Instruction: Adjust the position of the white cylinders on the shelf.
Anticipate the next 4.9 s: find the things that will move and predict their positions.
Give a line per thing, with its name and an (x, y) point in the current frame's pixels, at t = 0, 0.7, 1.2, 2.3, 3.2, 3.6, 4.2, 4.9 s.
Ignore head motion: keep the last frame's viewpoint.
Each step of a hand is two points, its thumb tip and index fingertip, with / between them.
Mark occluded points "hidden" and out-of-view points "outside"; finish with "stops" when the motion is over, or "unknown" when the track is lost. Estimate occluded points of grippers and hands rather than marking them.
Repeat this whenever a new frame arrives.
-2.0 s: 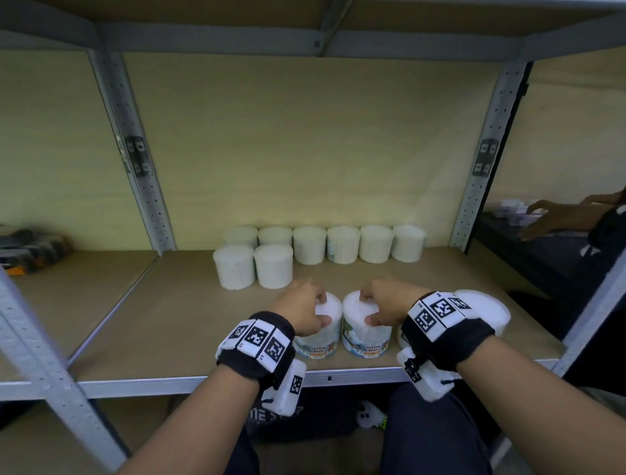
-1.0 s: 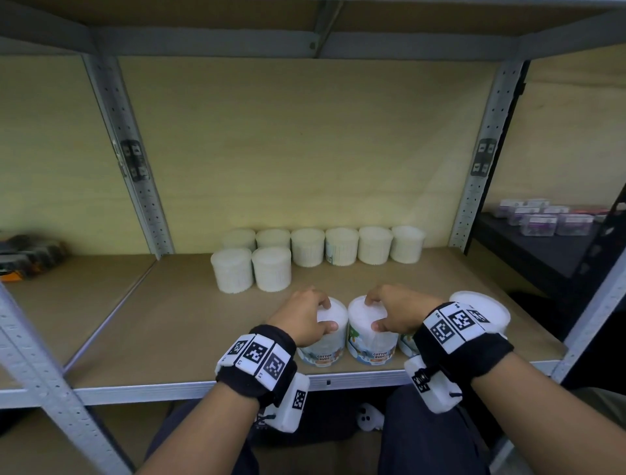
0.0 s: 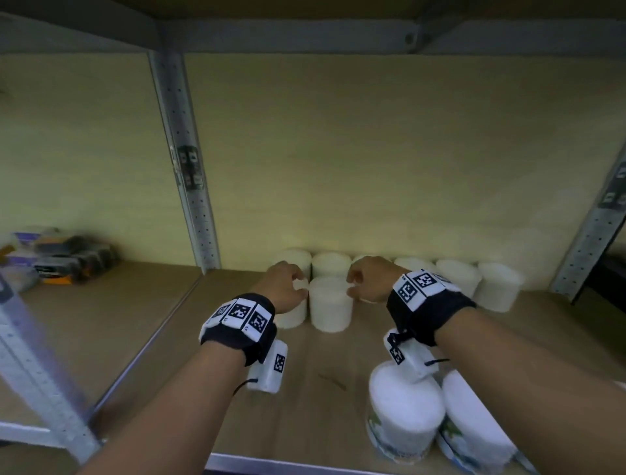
left hand: (307, 290)/(301, 276) (296, 285)/(292, 273) (296, 287)/(291, 275) (296, 287)/(292, 275) (296, 287)/(292, 276) (295, 287)/(293, 276) (296, 287)/(293, 276) (278, 290)/(299, 280)
right hand: (347, 291)/(348, 280) (323, 295)/(334, 278) (335, 294)/(323, 274) (323, 296)/(332, 277) (323, 297)/(334, 280) (321, 292)/(330, 274) (319, 303)/(332, 281) (324, 300)/(328, 277)

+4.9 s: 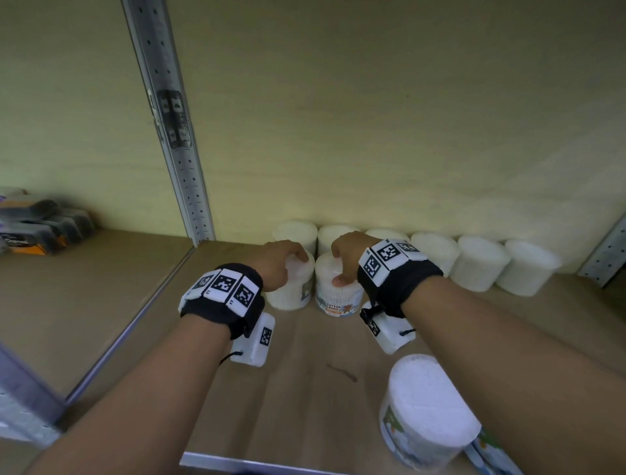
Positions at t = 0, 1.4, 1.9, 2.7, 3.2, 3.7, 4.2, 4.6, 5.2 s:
white cylindrical tub with label: (291, 283) (292, 283) (293, 282) (289, 284) (269, 324) (254, 391) (264, 419) (268, 425) (256, 379)
white cylindrical tub with label: (337, 286) (337, 286) (337, 286) (336, 287) (326, 329) (327, 396) (342, 418) (346, 420) (361, 433)
left hand: (279, 269)/(304, 257) (299, 269)/(292, 252) (303, 263)/(296, 246) (295, 272)/(296, 253) (277, 310)/(282, 287) (269, 369)/(274, 336) (280, 392)/(284, 357) (290, 381)/(296, 344) (494, 291)/(480, 264)
right hand: (334, 281)/(337, 254) (322, 277)/(340, 258) (322, 277)/(342, 262) (341, 279)/(340, 254) (328, 323)/(328, 292) (317, 409)/(327, 354) (345, 433)/(336, 362) (343, 408)/(341, 353) (566, 311)/(556, 292)

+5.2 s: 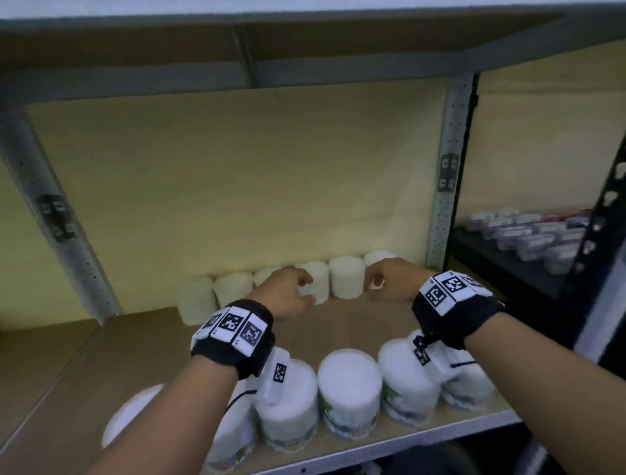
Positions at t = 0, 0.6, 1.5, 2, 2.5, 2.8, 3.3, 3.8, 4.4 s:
white cylindrical tub with label: (378, 264) (382, 271) stops
left hand: (316, 296)/(313, 279) (354, 265)/(347, 255) (357, 268)/(348, 261) stops
right hand: (364, 297)/(366, 285) (383, 260)/(388, 253) (387, 265)/(380, 254) (375, 262)/(385, 253) (381, 259)/(380, 251) (377, 263)/(383, 254) (377, 255)/(381, 247) (385, 266)/(382, 254) (381, 265)/(380, 252)

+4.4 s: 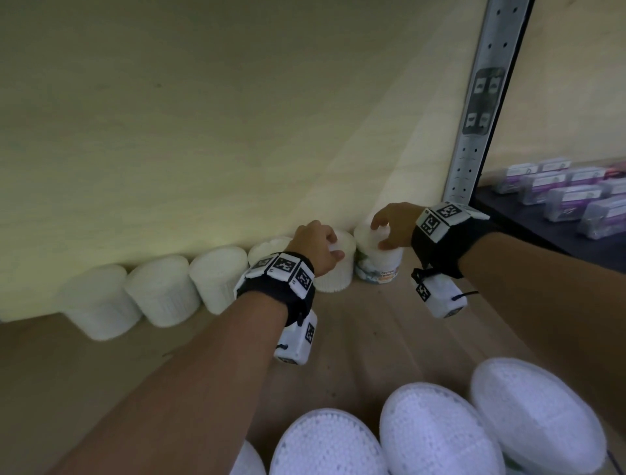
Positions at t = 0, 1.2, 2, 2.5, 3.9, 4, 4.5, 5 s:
white cylindrical tub with label: (378, 256) (377, 255) (377, 256) (377, 255) (449, 339) (454, 342) (460, 340) (457, 358)
white cylindrical tub with label: (335, 263) (336, 262) (336, 264) (334, 264) (381, 343) (383, 343) (388, 354) (379, 359)
left hand: (343, 250)/(332, 240) (346, 246)/(323, 236) (345, 243)/(327, 233) (328, 245)/(340, 231) (415, 340)/(372, 313) (404, 351)/(380, 320) (398, 339)/(379, 323) (263, 290)/(256, 264)
right hand: (376, 243)/(374, 223) (379, 242)/(372, 223) (379, 242)/(372, 224) (379, 242)/(372, 225) (451, 342)/(447, 304) (452, 351)/(448, 310) (442, 333)/(441, 303) (333, 275)/(336, 260)

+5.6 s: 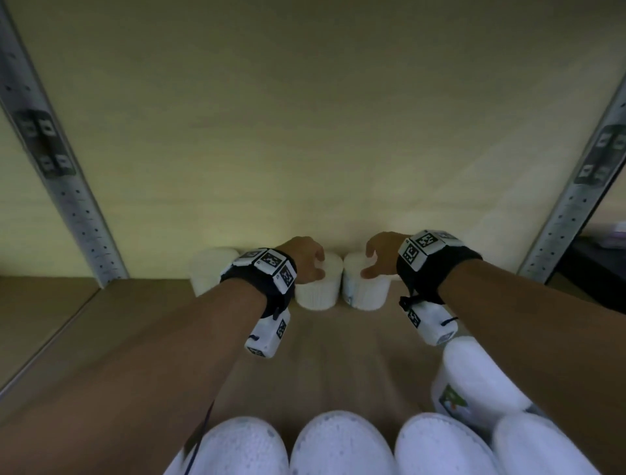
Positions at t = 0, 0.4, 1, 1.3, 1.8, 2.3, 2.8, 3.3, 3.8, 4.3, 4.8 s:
left hand: (325, 270)/(321, 253) (326, 272)/(320, 256) (324, 271)/(320, 256) (325, 271)/(321, 256) (324, 271)/(320, 257) (324, 271)/(321, 258) (324, 272)/(320, 258) (324, 272)/(320, 258) (302, 266)/(328, 262) (334, 270)/(320, 254) (322, 262)/(323, 254)
right hand: (357, 270)/(370, 253) (361, 271)/(369, 252) (355, 271)/(368, 253) (361, 272)/(365, 251) (371, 268)/(362, 252) (368, 271)/(366, 251) (358, 273)/(362, 251) (366, 275)/(359, 252) stops

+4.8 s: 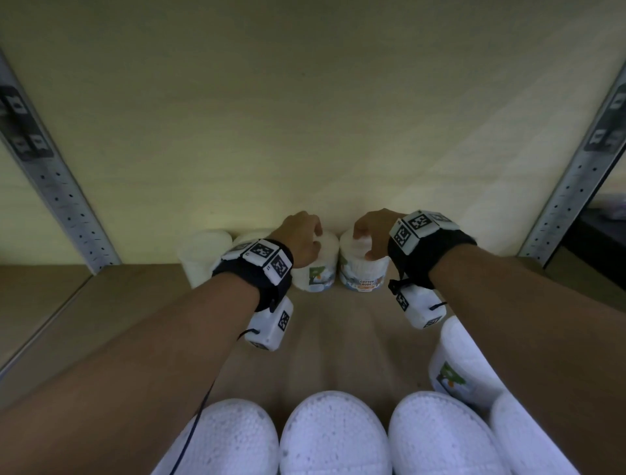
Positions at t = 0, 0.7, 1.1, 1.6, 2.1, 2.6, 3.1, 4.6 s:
white cylindrical tub with label: (363, 262) (363, 263) (363, 263) (371, 288) (398, 355) (404, 367) (390, 364) (390, 364)
white cylindrical tub with label: (315, 264) (316, 265) (316, 265) (318, 286) (328, 351) (332, 362) (323, 360) (323, 360)
white cylindrical tub with label: (250, 237) (250, 237) (250, 237) (250, 237) (250, 237) (250, 237) (250, 237) (249, 264)
left hand: (316, 242)/(318, 234) (315, 246)/(325, 232) (329, 250)/(317, 235) (330, 278)/(324, 259) (336, 356)/(334, 329) (341, 382)/(335, 348) (248, 298)/(249, 271) (213, 253)/(213, 237)
right hand: (364, 256)/(357, 233) (364, 257)/(355, 235) (365, 256)/(357, 235) (376, 280)/(369, 259) (385, 363)/(389, 313) (410, 381)/(392, 334) (332, 285)/(333, 281) (244, 252)/(266, 236)

